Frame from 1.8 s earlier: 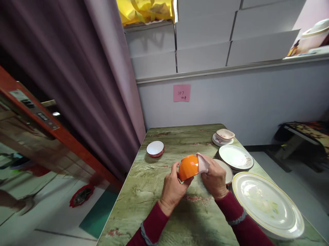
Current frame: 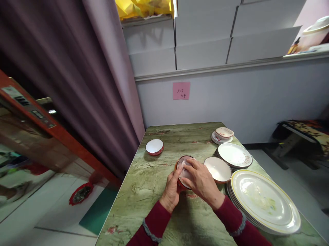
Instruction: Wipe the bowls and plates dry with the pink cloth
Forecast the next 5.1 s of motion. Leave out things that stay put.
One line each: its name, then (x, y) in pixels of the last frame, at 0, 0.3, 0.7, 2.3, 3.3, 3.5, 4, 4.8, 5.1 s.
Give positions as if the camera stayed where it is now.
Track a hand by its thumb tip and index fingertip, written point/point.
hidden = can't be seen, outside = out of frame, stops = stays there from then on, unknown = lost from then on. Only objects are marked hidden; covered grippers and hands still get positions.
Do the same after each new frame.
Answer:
small orange bowl: (186, 171) (187, 172) (190, 178) (190, 171) (193, 170) (193, 171) (185, 174) (187, 171) (184, 168)
left hand: (182, 166)/(186, 165) (183, 166)/(186, 165) (185, 167)/(189, 168) (188, 170)/(186, 163) (188, 172)/(188, 161) (189, 168)/(190, 161) (182, 166)/(183, 162) (178, 161)/(183, 164) (178, 161)/(179, 164)
right hand: (183, 177)/(183, 168) (191, 180)/(182, 173) (187, 173)/(182, 171) (189, 168)/(188, 167) (266, 161)/(266, 154) (192, 175)/(189, 163) (186, 174)/(182, 171) (182, 175)/(175, 173) (184, 177)/(181, 178)

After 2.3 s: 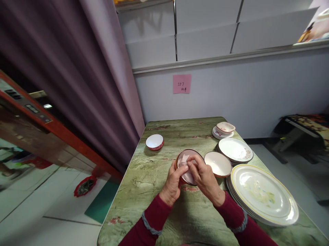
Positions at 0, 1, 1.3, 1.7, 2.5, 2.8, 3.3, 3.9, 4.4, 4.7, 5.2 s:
small orange bowl: (190, 166) (193, 165) (193, 166) (185, 169) (187, 167) (184, 163) (190, 179) (187, 168) (188, 164) (188, 174) (188, 172)
pink cloth: (186, 165) (187, 163) (190, 166) (182, 166) (181, 169) (181, 167) (189, 155) (201, 156) (204, 161) (195, 159) (191, 163)
left hand: (188, 166)/(186, 158) (188, 167)/(188, 156) (189, 163)/(190, 156) (182, 161)/(183, 157) (178, 157)/(183, 159) (178, 157)/(179, 159) (184, 164)/(187, 166) (188, 171)/(181, 149) (187, 170)/(180, 152) (185, 168)/(185, 160) (184, 167)/(185, 159)
right hand: (189, 163)/(188, 163) (269, 157)/(269, 149) (192, 170)/(189, 158) (186, 169)/(182, 166) (181, 170)/(174, 168) (184, 172)/(180, 173) (193, 162)/(189, 153) (191, 160)/(192, 149) (192, 161)/(192, 157) (192, 165)/(191, 164) (193, 161)/(192, 160)

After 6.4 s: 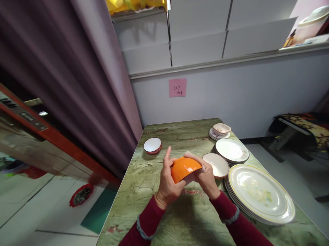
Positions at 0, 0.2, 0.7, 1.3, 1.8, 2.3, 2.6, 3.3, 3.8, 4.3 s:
small orange bowl: (186, 169) (187, 170) (190, 162) (183, 169) (189, 164) (186, 168) (182, 171) (177, 170) (181, 172) (187, 179)
pink cloth: (194, 159) (196, 157) (202, 154) (189, 161) (191, 173) (193, 163) (188, 166) (199, 164) (179, 173) (182, 174)
left hand: (185, 180)/(169, 149) (189, 181)/(168, 152) (188, 178)/(174, 156) (181, 172)/(181, 167) (182, 167)/(178, 160) (190, 180)/(181, 155) (188, 179)/(171, 151) (169, 162)/(169, 161) (173, 162)/(176, 164) (178, 164)/(182, 167)

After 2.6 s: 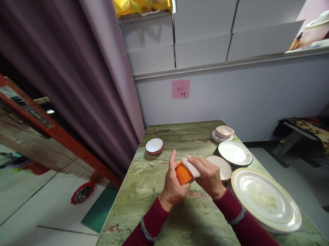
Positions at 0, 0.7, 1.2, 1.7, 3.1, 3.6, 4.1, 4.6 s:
small orange bowl: (185, 173) (179, 171) (183, 174) (189, 181) (184, 182) (185, 186) (184, 176) (190, 171)
pink cloth: (191, 167) (201, 166) (181, 174) (184, 175) (190, 165) (189, 169) (191, 169) (194, 185)
left hand: (190, 181)/(174, 152) (172, 163)/(171, 162) (175, 163)/(178, 165) (180, 165)/(184, 168) (188, 173)/(183, 166) (190, 176)/(186, 168) (192, 182)/(183, 160) (191, 180)/(180, 158)
right hand: (195, 167)/(187, 159) (198, 165)/(199, 165) (188, 179)/(182, 172) (183, 174)/(180, 176) (196, 162)/(191, 158) (194, 178)/(186, 162) (190, 170)/(186, 166) (189, 171)/(182, 165)

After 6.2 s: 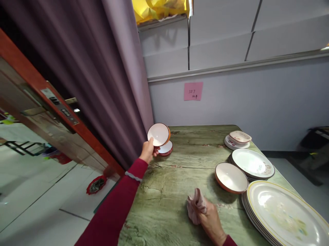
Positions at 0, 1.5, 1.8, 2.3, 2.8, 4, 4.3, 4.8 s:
small orange bowl: (159, 135) (163, 144) stops
larger orange bowl: (231, 178) (231, 178) (231, 178) (231, 178) (226, 172) (202, 175) (199, 175) (195, 176)
pink cloth: (196, 205) (195, 203) (195, 201) (196, 201) (196, 204) (194, 178) (193, 172) (194, 154)
left hand: (154, 137)/(159, 144) (159, 145)/(155, 144) (161, 142)/(156, 143) (215, 158)/(208, 159) (219, 173)/(219, 168) (194, 161)/(192, 166) unknown
right hand: (193, 202)/(195, 208) (192, 201)/(193, 207) (193, 199)/(194, 205) (194, 202)/(194, 204) (196, 207)/(193, 204) (193, 177)/(188, 174) (195, 173)/(192, 171) (200, 165)/(194, 157)

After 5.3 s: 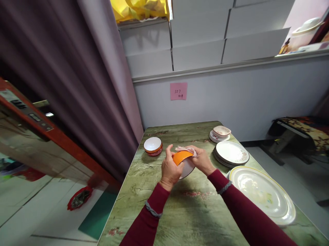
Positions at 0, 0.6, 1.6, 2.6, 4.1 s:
larger orange bowl: (184, 164) (185, 160) (189, 156) (186, 166) (191, 158)
pink cloth: (186, 150) (183, 171) (198, 145) (187, 157) (199, 147)
left hand: (182, 163)/(174, 145) (174, 159)/(172, 152) (183, 160)/(181, 154) (181, 167)/(183, 162) (186, 164)/(182, 152)
right hand: (187, 155)/(182, 150) (184, 159)/(183, 161) (198, 151)/(195, 144) (191, 154)/(186, 150) (196, 150)/(195, 146)

